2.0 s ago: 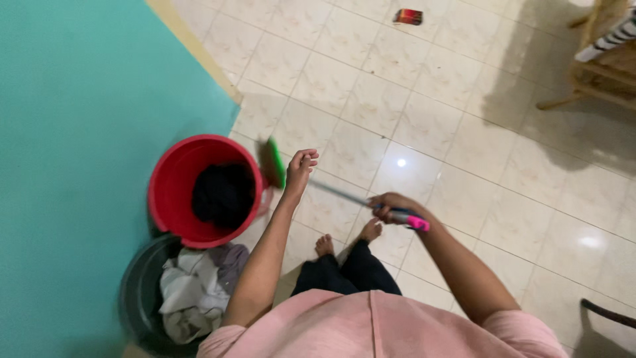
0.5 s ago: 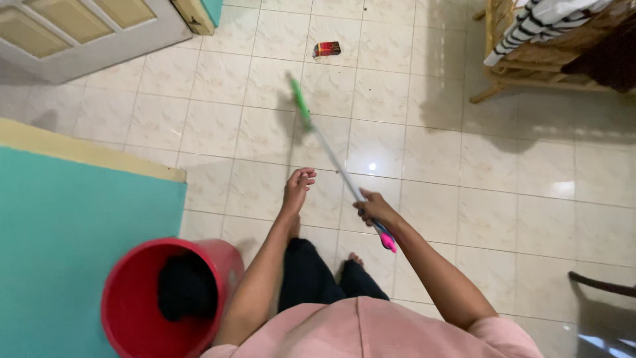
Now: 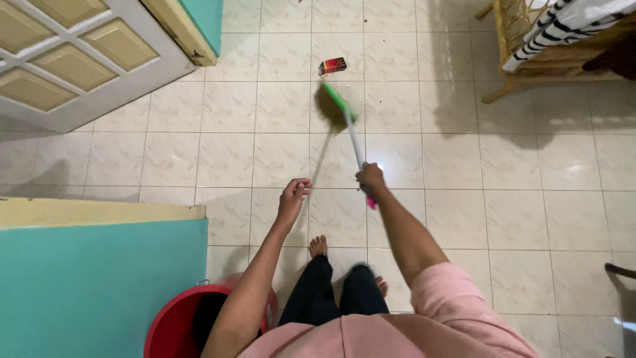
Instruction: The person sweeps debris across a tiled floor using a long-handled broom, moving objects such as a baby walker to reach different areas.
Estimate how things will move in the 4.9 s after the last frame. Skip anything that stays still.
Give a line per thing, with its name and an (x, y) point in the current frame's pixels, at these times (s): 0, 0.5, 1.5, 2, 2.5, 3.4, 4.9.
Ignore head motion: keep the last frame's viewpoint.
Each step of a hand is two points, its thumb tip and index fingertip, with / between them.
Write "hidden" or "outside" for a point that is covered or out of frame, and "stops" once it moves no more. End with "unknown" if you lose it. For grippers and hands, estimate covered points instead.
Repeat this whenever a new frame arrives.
green-headed broom with pink handle tip: (355, 141) (363, 232) (380, 236) (372, 243) (373, 170) (362, 133) (400, 132)
left hand: (303, 184)/(310, 182) (325, 204)/(332, 202) (350, 239)/(356, 238) (329, 236)/(337, 235) (318, 223)/(325, 221) (315, 137)/(324, 139) (356, 112)/(363, 118)
right hand: (356, 178)/(360, 177) (391, 264)/(388, 255) (390, 278)/(389, 267) (395, 289)/(396, 269) (366, 218)/(379, 200) (369, 180)/(376, 170) (378, 130)/(379, 131)

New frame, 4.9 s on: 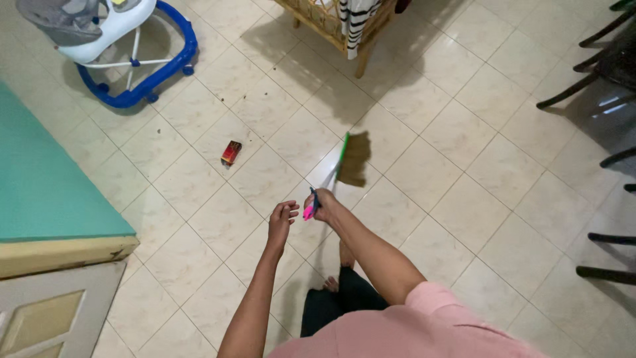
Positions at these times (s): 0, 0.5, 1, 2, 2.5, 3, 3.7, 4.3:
green-headed broom with pink handle tip: (330, 179) (389, 151) (359, 136) (436, 134) (453, 36) (493, 57) (553, 16) outside
left hand: (287, 206)/(295, 203) (331, 160)/(338, 161) (302, 126)/(310, 129) (360, 81)/(366, 87) (407, 58)/(411, 65) (460, 36)/(464, 41) outside outside
right hand: (313, 192)/(315, 194) (372, 181)/(371, 180) (330, 148)/(337, 153) (411, 131)/(406, 132) (463, 61)/(467, 70) (466, 71)/(464, 72) (514, 28)/(514, 31) outside

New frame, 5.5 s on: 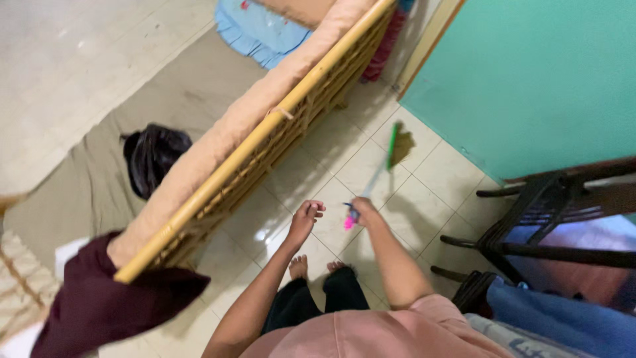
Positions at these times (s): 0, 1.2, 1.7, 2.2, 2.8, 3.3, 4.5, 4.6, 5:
green-headed broom with pink handle tip: (376, 178) outside outside outside outside outside outside outside outside
left hand: (316, 203)/(322, 204) outside outside outside outside outside outside outside outside
right hand: (350, 201)/(348, 205) outside outside outside outside outside outside outside outside

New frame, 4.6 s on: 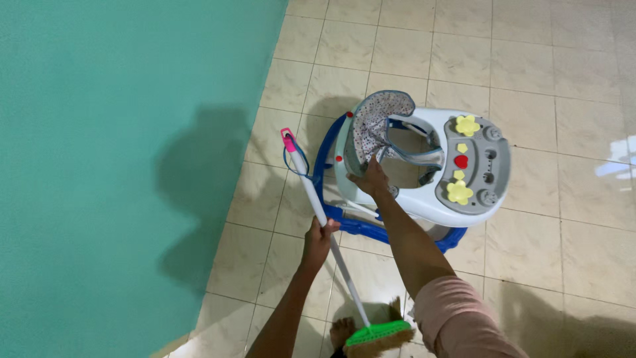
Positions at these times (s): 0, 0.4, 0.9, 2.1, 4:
green-headed broom with pink handle tip: (330, 239) (345, 247) outside outside outside
blue and white baby walker: (409, 167) (421, 176) (426, 249) outside outside
left hand: (331, 221)/(330, 220) (347, 235)/(346, 234) outside outside outside
right hand: (349, 179)/(374, 157) (395, 186)/(405, 179) (564, 292)/(587, 304) outside outside

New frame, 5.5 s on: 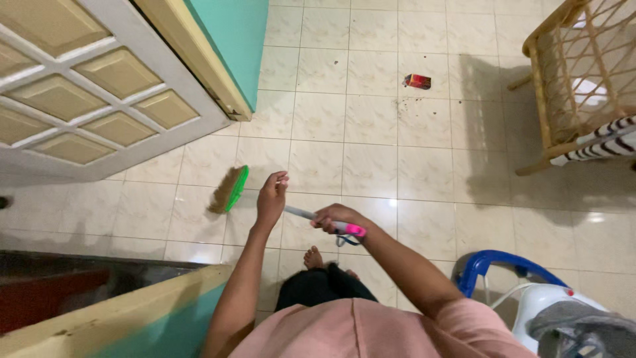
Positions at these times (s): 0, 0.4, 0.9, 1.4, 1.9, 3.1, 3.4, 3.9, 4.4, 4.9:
green-headed broom with pink handle tip: (296, 212) (352, 173) (362, 232) (339, 179) (305, 125) (281, 74) (300, 55) (302, 63) (313, 61) (303, 122)
left hand: (283, 180)/(284, 172) (291, 211)/(291, 204) (328, 222)/(329, 216) (309, 201)/(312, 195) (260, 147)/(265, 145) (255, 64)/(260, 68) (256, 51)/(262, 55) (260, 35)/(266, 39) (270, 41)/(275, 47) (264, 39)/(270, 44)
right hand: (314, 219)/(314, 223) (360, 203)/(361, 200) (388, 244)/(391, 246) (362, 208)/(360, 208) (299, 156)/(305, 155) (296, 90)/(300, 97) (300, 78)/(302, 76) (301, 86)/(305, 90) (279, 80)/(293, 88) (283, 98)/(282, 98)

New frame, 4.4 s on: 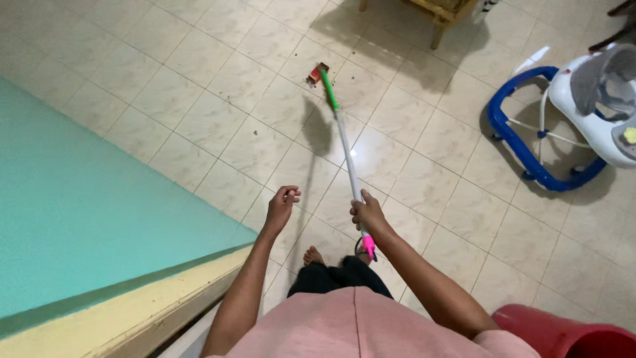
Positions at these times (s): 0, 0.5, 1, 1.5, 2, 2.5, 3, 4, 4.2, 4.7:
green-headed broom with pink handle tip: (349, 161) (367, 200) (285, 146) (388, 126) (418, 88) (325, 50) (399, 87) (370, 131) (307, 133) (296, 80)
small red and black box: (317, 74) (317, 74) (317, 74) (317, 74) (317, 74) (287, 84) (214, 113) stops
left hand: (293, 191)/(297, 189) (291, 196)/(294, 193) (265, 179)/(269, 175) (310, 147)/(314, 147) (334, 92)/(337, 94) (326, 80)/(328, 83) (308, 86)/(312, 89) (266, 108)/(272, 111) (253, 108)/(260, 110) (249, 94)/(257, 97)
right hand: (354, 203)/(359, 193) (328, 207)/(326, 207) (305, 172)/(303, 170) (370, 154)/(371, 156) (391, 102)/(391, 105) (337, 75)/(338, 73) (373, 104)/(389, 105) (338, 136)/(337, 138) (282, 153)/(289, 154) (289, 121)/(301, 111)

